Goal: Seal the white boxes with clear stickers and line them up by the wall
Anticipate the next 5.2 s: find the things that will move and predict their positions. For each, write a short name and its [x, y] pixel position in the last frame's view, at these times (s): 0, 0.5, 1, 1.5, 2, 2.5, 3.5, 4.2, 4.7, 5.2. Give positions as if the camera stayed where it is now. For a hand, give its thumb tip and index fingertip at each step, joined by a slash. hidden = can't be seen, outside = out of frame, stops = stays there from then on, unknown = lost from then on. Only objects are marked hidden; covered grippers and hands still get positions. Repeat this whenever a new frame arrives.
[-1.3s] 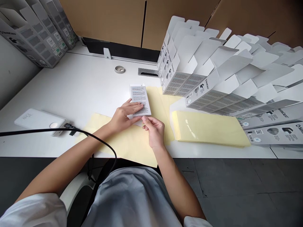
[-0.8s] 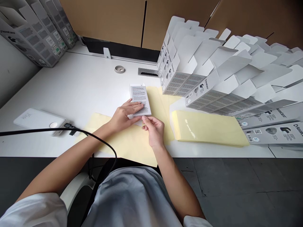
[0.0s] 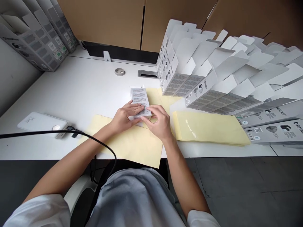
white printed carton: [140, 102] [141, 103] [141, 103] [140, 102] [140, 102] [140, 103] [181, 85] [174, 79] stops
white printed carton: [32, 49] [32, 49] [32, 49] [32, 49] [32, 49] [32, 49] [32, 49] [32, 49] [32, 49] [27, 41]
left hand: [143, 120]/[146, 108] [144, 121]/[145, 109] [144, 120]/[145, 109] [144, 121]/[145, 107] [144, 119]/[146, 107] [144, 120]/[146, 107] [183, 101]/[177, 82] [166, 97]/[161, 94] [71, 85]/[66, 85] [40, 46]/[17, 26]
right hand: [142, 117]/[144, 110] [146, 115]/[144, 111] [142, 113]/[146, 109] [148, 110]/[147, 108] [135, 116]/[143, 107] [143, 114]/[143, 107] [192, 129]/[191, 122] [177, 142]/[176, 138] [149, 143]/[154, 135] [152, 144]/[154, 132]

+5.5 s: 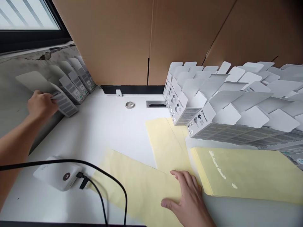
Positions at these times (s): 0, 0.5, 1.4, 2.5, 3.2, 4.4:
white printed carton: [56, 98] [124, 139] [161, 156] stops
yellow sticker backing sheet: [136, 189] [136, 189] [140, 185] [137, 188] [137, 191] [140, 196]
left hand: [60, 95]/[57, 98] [120, 124]/[114, 127] [169, 185]/[175, 175] [185, 218]/[191, 191] [192, 220]/[193, 213] [180, 204]/[183, 219]
right hand: [169, 195]/[171, 176] [164, 199]/[171, 180] [188, 195]/[183, 178] [186, 205]/[182, 204] [191, 213]/[185, 211] [188, 212]/[184, 211]

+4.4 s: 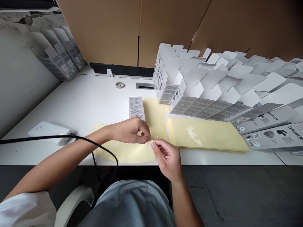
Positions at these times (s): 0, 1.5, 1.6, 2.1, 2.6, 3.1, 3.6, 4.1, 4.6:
clear round sticker: [151, 140] [144, 126] [140, 124] [137, 123] [137, 123] [137, 124] [137, 123] hidden hidden
left hand: [147, 139]/[147, 146] [138, 127]/[140, 115] [138, 126]/[141, 116] [138, 125]/[140, 115] [138, 125]/[141, 115] [138, 125]/[140, 115] [138, 126]/[141, 115] [139, 128]/[141, 115] [138, 125]/[142, 115]
right hand: [152, 145]/[150, 147] [147, 124]/[144, 127] [143, 123]/[140, 125] [137, 122]/[136, 125] [137, 122]/[136, 126] [137, 122]/[137, 127] [136, 121]/[140, 130] [138, 122]/[141, 115] [139, 120]/[141, 113]

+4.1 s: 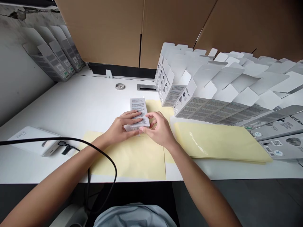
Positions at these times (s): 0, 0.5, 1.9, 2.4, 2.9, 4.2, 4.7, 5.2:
white printed carton: [139, 114] [140, 115] [139, 113] [138, 115] [174, 98] [175, 102] stops
white printed carton: [50, 65] [50, 65] [50, 65] [50, 65] [50, 65] [55, 60] [87, 85] [131, 120]
left hand: [143, 134]/[145, 118] [141, 130]/[145, 119] [138, 124]/[141, 109] [138, 111]/[136, 116] [172, 111]/[166, 96] [61, 57]/[58, 62] [81, 73]/[82, 70] [138, 102]/[137, 104]
right hand: [141, 127]/[145, 118] [142, 124]/[144, 116] [147, 121]/[142, 117] [146, 122]/[142, 128] [165, 149]/[163, 138] unknown

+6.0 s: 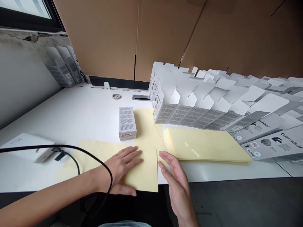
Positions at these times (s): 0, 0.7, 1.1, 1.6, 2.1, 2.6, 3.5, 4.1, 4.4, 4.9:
yellow sticker backing sheet: [114, 164] [110, 160] [109, 159] [113, 154] stops
clear round sticker: hidden hidden hidden hidden hidden hidden [148, 155] [155, 148] [143, 158] [134, 134]
left hand: [134, 197]/[144, 159] [134, 189]/[144, 163] [142, 182]/[150, 162] [150, 170]/[149, 168] [150, 166]/[149, 174] unknown
right hand: [163, 163]/[161, 152] [157, 173]/[156, 165] [152, 170]/[149, 171] [149, 170]/[144, 168] [149, 168]/[146, 171] [149, 167]/[146, 170] [152, 168]/[150, 163] [152, 156]/[147, 164] [146, 155]/[145, 162] [136, 136]/[137, 140]

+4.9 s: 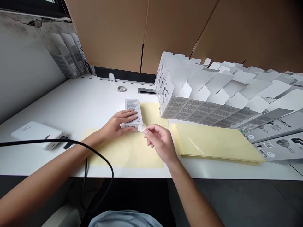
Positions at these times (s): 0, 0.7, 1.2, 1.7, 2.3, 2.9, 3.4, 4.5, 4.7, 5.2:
clear round sticker: [141, 127] [134, 124] [134, 125] [134, 125] [134, 124] hidden hidden hidden hidden hidden
right hand: [144, 129]/[144, 134] [135, 123]/[135, 128] [134, 124]/[133, 129] [134, 124]/[134, 130] [135, 123]/[140, 134] [135, 124]/[135, 119] [131, 124]/[136, 122] [133, 125]/[137, 123] [133, 125]/[137, 123] [134, 122]/[140, 110]

